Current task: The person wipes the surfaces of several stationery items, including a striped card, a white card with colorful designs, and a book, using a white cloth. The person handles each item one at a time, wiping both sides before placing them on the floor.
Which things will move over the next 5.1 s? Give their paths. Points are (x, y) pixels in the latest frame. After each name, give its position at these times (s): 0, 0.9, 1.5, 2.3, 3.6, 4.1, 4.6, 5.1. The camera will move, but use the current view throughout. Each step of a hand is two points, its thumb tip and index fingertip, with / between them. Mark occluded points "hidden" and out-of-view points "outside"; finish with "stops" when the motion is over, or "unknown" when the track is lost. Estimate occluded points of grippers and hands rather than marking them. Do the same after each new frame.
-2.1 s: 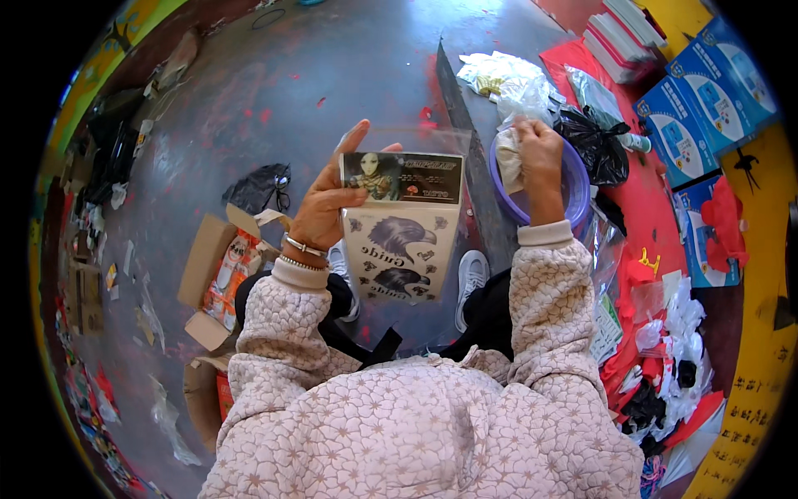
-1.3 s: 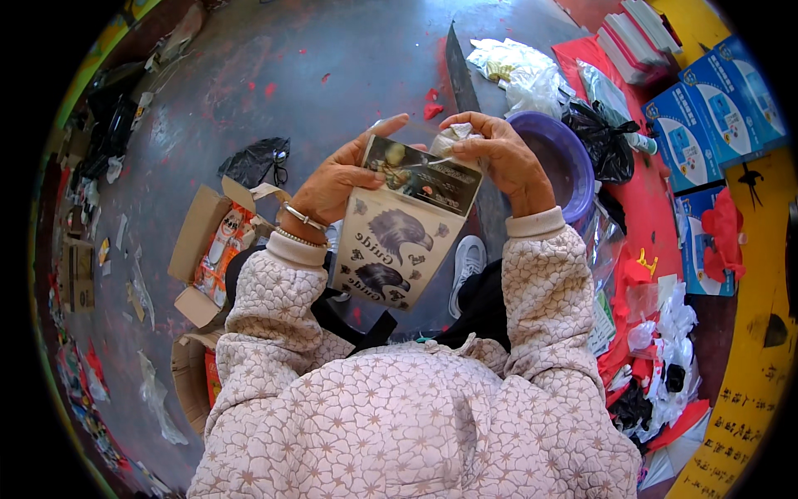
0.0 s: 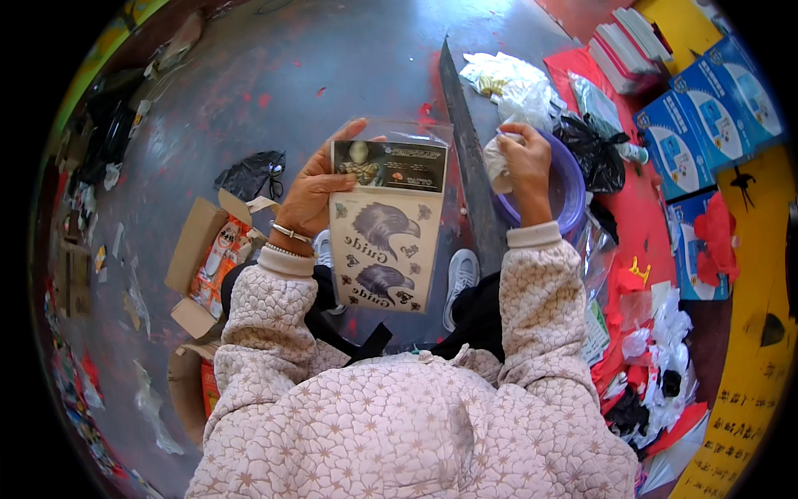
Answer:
eagle tattoo sheet in clear sleeve: (387, 222) (396, 220) (396, 219) (404, 222) (392, 209) (403, 217) stops
white cloth: (497, 162) (508, 147) (446, 189) (408, 153) (485, 152) (459, 148) (515, 141) (457, 145)
left hand: (358, 179)/(368, 123) (365, 180)/(372, 129) (372, 188)/(383, 134) (377, 184)/(384, 136) (353, 177)/(359, 118) (379, 187)/(392, 139) (373, 185)/(384, 139) (383, 176)/(398, 150)
right hand: (500, 140)/(501, 132) (526, 119)/(525, 116) (448, 140)/(441, 139) (432, 149)/(442, 111) (497, 126)/(478, 129) (455, 140)/(453, 136) (534, 120)/(526, 122) (447, 147)/(447, 139)

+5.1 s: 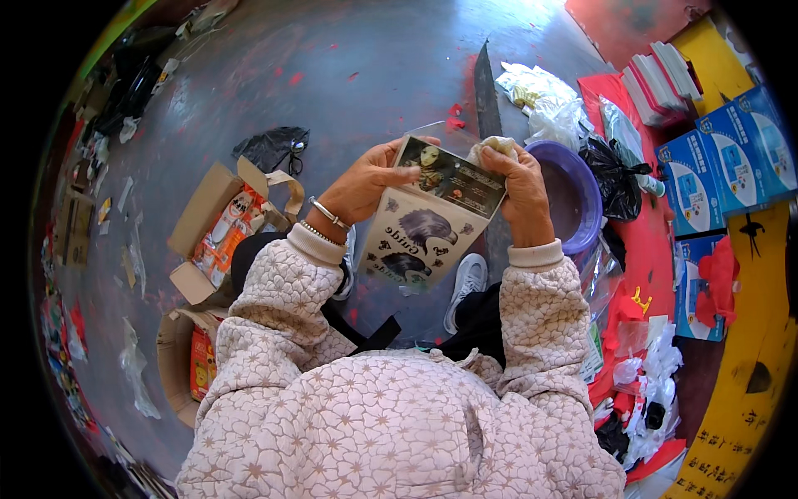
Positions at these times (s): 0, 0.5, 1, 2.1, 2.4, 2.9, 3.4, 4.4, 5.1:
eagle tattoo sheet in clear sleeve: (430, 212) (430, 191) (438, 175) (441, 174) (477, 153) (471, 206) (464, 206) (450, 209) (450, 151)
white cloth: (494, 150) (499, 150) (491, 158) (510, 163) (488, 121) (473, 150) (495, 143) (509, 154) (507, 162)
left hand: (420, 169)/(436, 145) (414, 153)/(430, 132) (404, 123)/(403, 92) (425, 119)/(386, 65) (458, 145)/(437, 73) (454, 148)/(445, 91) (461, 174)/(454, 167) (441, 147)/(449, 152) (416, 111)/(425, 103)
right hand: (485, 150)/(485, 143) (485, 152)/(490, 146) (486, 155)/(496, 148) (522, 144)/(516, 145) (484, 133)/(493, 124) (452, 163)/(463, 157) (480, 147)/(481, 144) (500, 145)/(505, 142) (504, 147)/(504, 144)

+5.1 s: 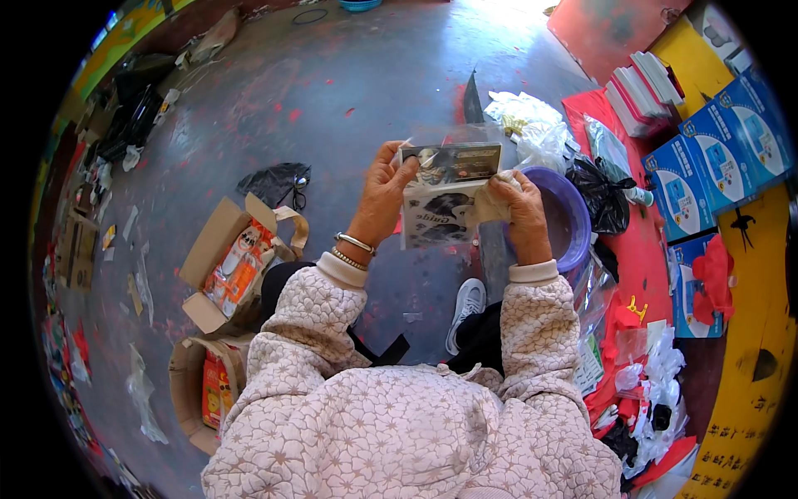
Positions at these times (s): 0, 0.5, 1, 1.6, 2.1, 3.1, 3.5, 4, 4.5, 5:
eagle tattoo sheet in clear sleeve: (445, 190) (445, 210) (454, 201) (451, 228) (439, 204) (436, 183) (428, 194) (404, 178) (433, 203) (393, 159)
white cloth: (496, 196) (493, 198) (513, 175) (467, 154) (508, 183) (495, 247) (482, 247) (533, 230) (473, 151) (445, 272)
left hand: (414, 157)/(421, 148) (414, 152)/(437, 140) (402, 149)/(431, 134) (415, 161)/(445, 148) (366, 149)/(399, 127) (334, 132)/(397, 132) (401, 188)/(428, 187) (380, 178)/(402, 169) (405, 191)/(430, 193) (351, 146)/(390, 143)
right hand: (492, 182)/(493, 179) (488, 182)/(487, 181) (502, 165)/(510, 164) (446, 173)/(455, 161) (523, 163)/(517, 163) (485, 211)/(480, 218) (479, 197)/(471, 207) (550, 175)/(536, 190) (451, 181)/(453, 171) (438, 258)/(438, 260)

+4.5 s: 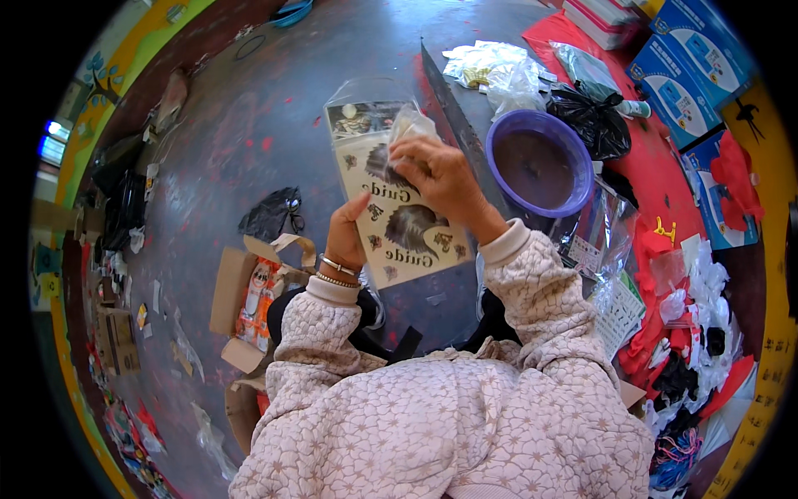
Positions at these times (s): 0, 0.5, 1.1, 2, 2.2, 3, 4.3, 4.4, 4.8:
eagle tattoo sheet in clear sleeve: (397, 193) (342, 166) (372, 180) (378, 169) (377, 168) (354, 174) (562, 206) (569, 221) (653, 305)
white cloth: (411, 128) (434, 257) (478, 193) (378, 202) (392, 252) (400, 239) (614, 367) (611, 363) (582, 354)
left hand: (363, 193)/(391, 185) (295, 171)/(332, 152) (323, 175)/(361, 166) (361, 186)/(393, 187) (354, 174)/(385, 170) (311, 182)/(341, 174) (579, 217)/(590, 208) (584, 225)/(592, 217) (617, 320)/(640, 302)
right hand: (400, 168)/(399, 157) (422, 246)/(425, 247) (473, 153)/(468, 173) (383, 229)/(380, 199) (389, 253)/(375, 220) (379, 218)/(370, 221) (631, 363)/(629, 359) (625, 361)/(623, 357) (588, 347)/(599, 345)

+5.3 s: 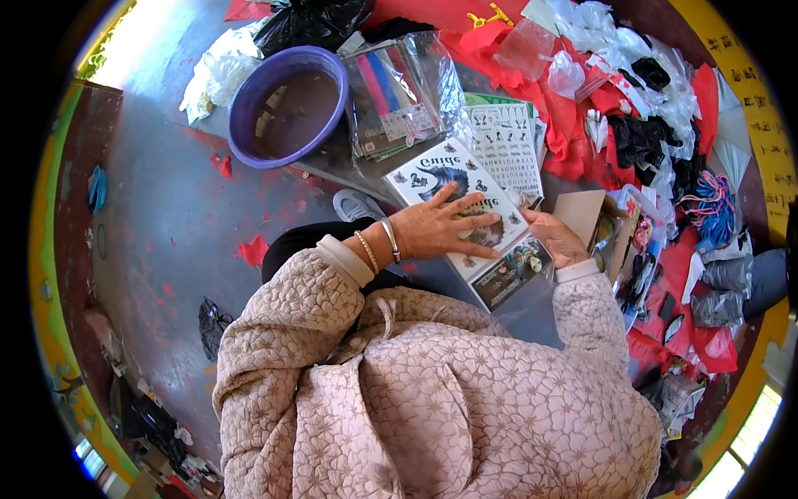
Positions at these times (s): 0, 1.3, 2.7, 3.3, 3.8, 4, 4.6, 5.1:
eagle tattoo sheet in clear sleeve: (464, 218) (403, 146) (380, 94) (388, 102) stops
white cloth: hidden (512, 201) (512, 201) (514, 206) (524, 212) (504, 213) (485, 226) (509, 219)
alphabet tattoo sheet with black header: (505, 152) (505, 152) (505, 152) (505, 152) (505, 152) (505, 152) (506, 172) (502, 176)
left hand: (460, 241)/(498, 255) (362, 168)/(363, 137) (361, 180)/(365, 167) (417, 246)/(432, 214) (398, 220)/(408, 205) (405, 223)/(415, 208) (417, 214)/(430, 201) (414, 215)/(424, 203)
right hand: (530, 221)/(505, 210) (424, 156)/(419, 146) (402, 137)/(409, 113) (510, 210)/(522, 194) (521, 195)/(520, 196) (508, 193)/(509, 198) (486, 203)/(502, 187) (511, 205)/(534, 197)

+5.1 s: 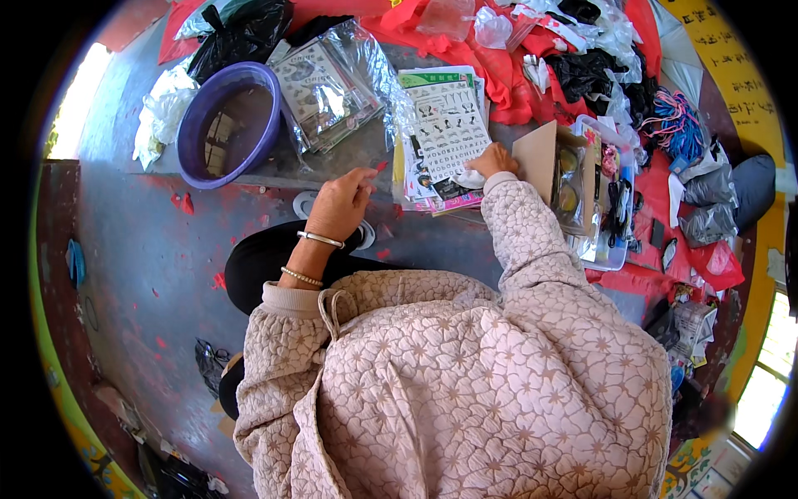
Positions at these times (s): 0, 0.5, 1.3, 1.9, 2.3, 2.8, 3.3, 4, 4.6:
white cloth: (469, 177) (501, 143) (428, 189) (461, 163) (501, 131) (368, 179) (470, 146) (184, 181) (184, 292)
alphabet tattoo sheet with black header: (451, 137) (482, 106) (423, 129) (422, 138) (481, 64) (307, 115) (315, 120) (93, 272) (170, 341)
left hand: (365, 189)/(373, 175) (365, 185)/(374, 173) (360, 183)/(370, 172) (360, 183)/(369, 172) (356, 159)/(360, 144) (307, 150)/(313, 128) (309, 149)/(311, 127) (95, 327)/(80, 301) (163, 365)/(161, 350)
right hand: (469, 165)/(490, 152) (515, 120)/(517, 116) (433, 164)/(436, 160) (464, 144)/(474, 133) (509, 98)/(513, 89) (373, 198)/(366, 186) (481, 89)/(479, 104) (150, 151)/(162, 141) (172, 282)/(169, 278)

